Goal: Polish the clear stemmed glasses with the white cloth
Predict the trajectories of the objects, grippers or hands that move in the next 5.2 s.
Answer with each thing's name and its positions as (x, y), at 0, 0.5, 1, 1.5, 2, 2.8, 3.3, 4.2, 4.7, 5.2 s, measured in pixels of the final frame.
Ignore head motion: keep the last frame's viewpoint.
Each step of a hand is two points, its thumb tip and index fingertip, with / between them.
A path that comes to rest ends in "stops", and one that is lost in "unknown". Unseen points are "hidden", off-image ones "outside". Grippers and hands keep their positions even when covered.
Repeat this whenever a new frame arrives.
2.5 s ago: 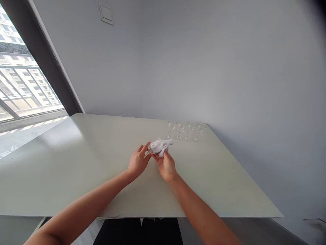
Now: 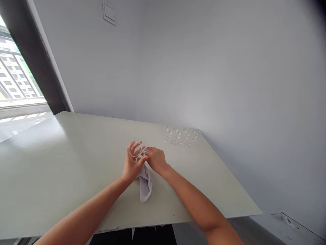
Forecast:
white cloth: (145, 184) (145, 184) (144, 185) (147, 165) (138, 165) (89, 133) outside (121, 176) (176, 161) (205, 170)
clear stemmed glass: (139, 152) (158, 135) stops
left hand: (147, 156)/(136, 142) (148, 156)/(147, 151) (147, 155)/(148, 161) (145, 142)/(143, 149) (144, 171)/(145, 160) (100, 136)/(96, 131) (19, 155)/(7, 154) (122, 169)/(119, 162) (119, 170)/(115, 163) (121, 172)/(118, 165)
right hand: (145, 152)/(144, 152) (156, 138)/(156, 138) (155, 153)/(156, 157) (157, 182)/(152, 176) (154, 184)/(150, 184) (154, 184)/(150, 188) (153, 186)/(150, 189) (122, 198)/(122, 175) (178, 172)/(178, 161) (199, 177)/(204, 176)

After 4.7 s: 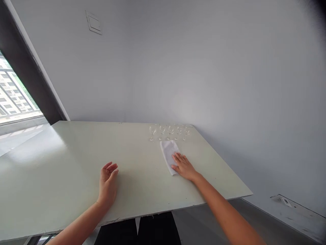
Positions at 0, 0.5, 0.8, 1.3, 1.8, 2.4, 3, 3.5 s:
white cloth: (171, 156) (199, 161) (164, 177) (148, 180) stops
clear stemmed glass: (152, 133) (152, 133) (152, 133) (152, 132) (131, 130) (87, 133) stops
left hand: (116, 169)/(112, 163) (118, 169)/(115, 164) (125, 161)/(123, 155) (154, 139)/(149, 132) (134, 133)/(134, 132) (94, 135)/(91, 133) (151, 138)/(149, 133) (161, 136)/(160, 135)
right hand: (172, 166)/(173, 156) (193, 168)/(198, 167) (160, 173)/(165, 175) (139, 171)/(143, 174) (141, 171)/(146, 174) stops

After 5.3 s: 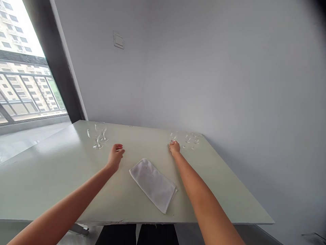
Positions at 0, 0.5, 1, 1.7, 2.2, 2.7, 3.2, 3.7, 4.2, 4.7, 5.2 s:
white cloth: (153, 184) (153, 184) (153, 184) (153, 184) (153, 184) (153, 184) (153, 184) (153, 184) (151, 189) (150, 187) (122, 165)
clear stemmed glass: hidden (146, 141) (86, 147) stops
clear stemmed glass: (187, 141) (187, 141) (187, 142) (178, 142) (131, 148) (83, 163) (79, 156) stops
clear stemmed glass: (196, 142) (196, 142) (196, 142) (196, 142) (196, 142) (198, 142) (191, 142) (121, 157) (78, 170) (64, 171) (64, 170)
left hand: (124, 150)/(123, 147) (148, 146)/(147, 144) (94, 150)/(90, 150) (93, 149)/(89, 148) (140, 154)/(140, 151) (93, 163)/(91, 163) (87, 157)/(86, 157) (120, 167)/(121, 161) (83, 174)/(83, 170) (67, 176)/(61, 171) (112, 188)/(107, 181)

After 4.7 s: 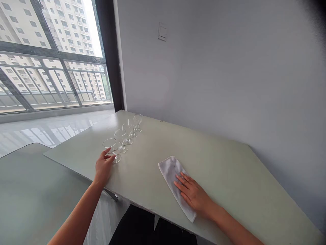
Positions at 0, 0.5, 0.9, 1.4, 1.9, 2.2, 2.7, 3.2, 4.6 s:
white cloth: (178, 186) (152, 156) (203, 143) (266, 187) (182, 162) (149, 181) (228, 213) (227, 183) (182, 171)
clear stemmed glass: (112, 150) (112, 149) (112, 149) (112, 149) (112, 149) (112, 149) (112, 149) (112, 149) (173, 150)
left hand: (114, 154)/(110, 149) (145, 175)/(141, 167) (144, 173)/(138, 166) (147, 174)/(141, 166) (148, 175)/(142, 167) (144, 175)/(140, 168) (145, 174)/(142, 168) (114, 168)/(106, 163) (172, 152)/(174, 146)
right hand: (183, 193)/(174, 183) (145, 167)/(146, 152) (195, 144)/(199, 139) (251, 181)/(253, 177) (174, 169)/(175, 157) (147, 202)/(141, 184) (239, 227)/(222, 202) (223, 177)/(217, 173) (182, 160)/(180, 154)

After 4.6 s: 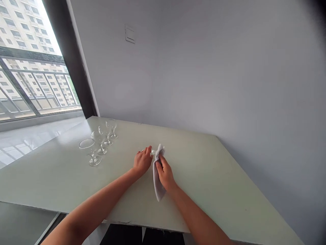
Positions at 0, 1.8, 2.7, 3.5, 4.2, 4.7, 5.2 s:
white cloth: (159, 173) (166, 177) (161, 161) (164, 175) (156, 165) (162, 166) (164, 167)
clear stemmed glass: (151, 152) (156, 160) (158, 162) (166, 150) (142, 136) (179, 142) (209, 145)
left hand: (150, 155)/(152, 149) (154, 163)/(151, 161) (151, 167)/(150, 170) (163, 158)/(161, 160) (147, 144)/(149, 144) (162, 160)/(161, 155) (162, 162)/(162, 157)
right hand: (159, 161)/(157, 155) (161, 165)/(157, 164) (159, 162)/(157, 159) (160, 154)/(158, 149) (160, 156)/(161, 150) (175, 148)/(174, 150) (203, 151)/(204, 150)

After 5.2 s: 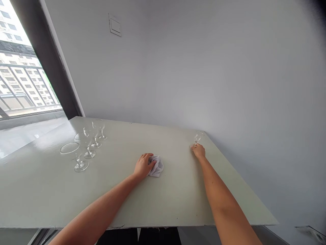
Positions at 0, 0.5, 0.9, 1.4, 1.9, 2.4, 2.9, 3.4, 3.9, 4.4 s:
white cloth: (156, 166) (157, 171) (158, 157) (162, 166) (148, 162) (149, 175) (152, 177) (161, 160) (153, 154) (156, 162)
clear stemmed glass: (75, 156) (75, 156) (75, 156) (113, 152) (137, 164) (137, 178) (144, 171) (143, 161) (151, 165) (158, 153)
left hand: (155, 161)/(154, 156) (156, 165)/(158, 166) (79, 158)/(55, 159) (114, 157)/(105, 145) (139, 166)/(145, 153) (140, 175)/(138, 181) (144, 173)/(141, 175) (136, 169)/(137, 170) (147, 172)/(149, 161) (153, 162)/(154, 152)
right hand: (193, 147)/(194, 146) (156, 159)/(155, 166) (168, 153)/(168, 153) (169, 149)/(169, 148) (142, 174)/(141, 173) (150, 189)/(149, 191) (152, 181)/(148, 182) (159, 183)/(156, 174) (166, 149)/(159, 151) (157, 159)/(151, 159)

